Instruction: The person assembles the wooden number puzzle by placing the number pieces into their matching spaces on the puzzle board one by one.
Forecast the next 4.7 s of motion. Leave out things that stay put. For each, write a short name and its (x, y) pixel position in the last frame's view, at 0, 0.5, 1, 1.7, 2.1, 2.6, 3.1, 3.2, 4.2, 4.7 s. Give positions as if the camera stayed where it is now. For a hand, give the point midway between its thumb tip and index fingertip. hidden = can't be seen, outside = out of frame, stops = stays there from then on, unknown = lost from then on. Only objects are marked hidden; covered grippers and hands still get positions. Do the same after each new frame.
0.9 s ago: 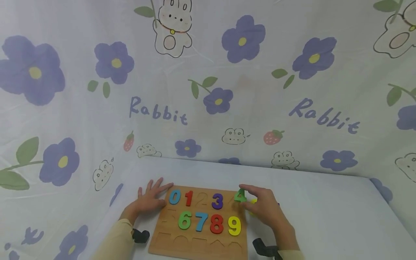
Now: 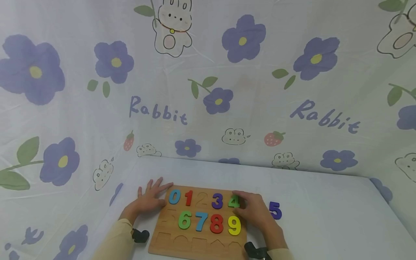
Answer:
purple number 5 piece: (276, 210) (276, 210) (276, 210) (276, 210) (276, 210) (276, 210) (275, 206) (272, 201) (222, 184) (204, 187)
right hand: (233, 194) (239, 189) (256, 185) (279, 194) (276, 200) (272, 203) (273, 198) (270, 194) (224, 178) (208, 180)

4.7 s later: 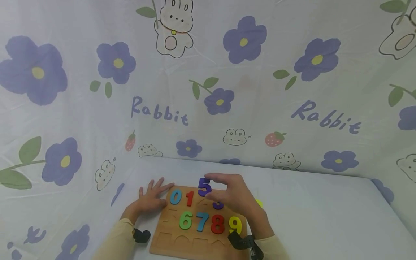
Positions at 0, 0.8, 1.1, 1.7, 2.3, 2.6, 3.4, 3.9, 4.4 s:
purple number 5 piece: (205, 187) (176, 214) (173, 217) stops
right hand: (209, 181) (181, 205) (177, 207) (176, 209) (195, 194) (221, 189) (256, 194) (255, 198) (256, 193)

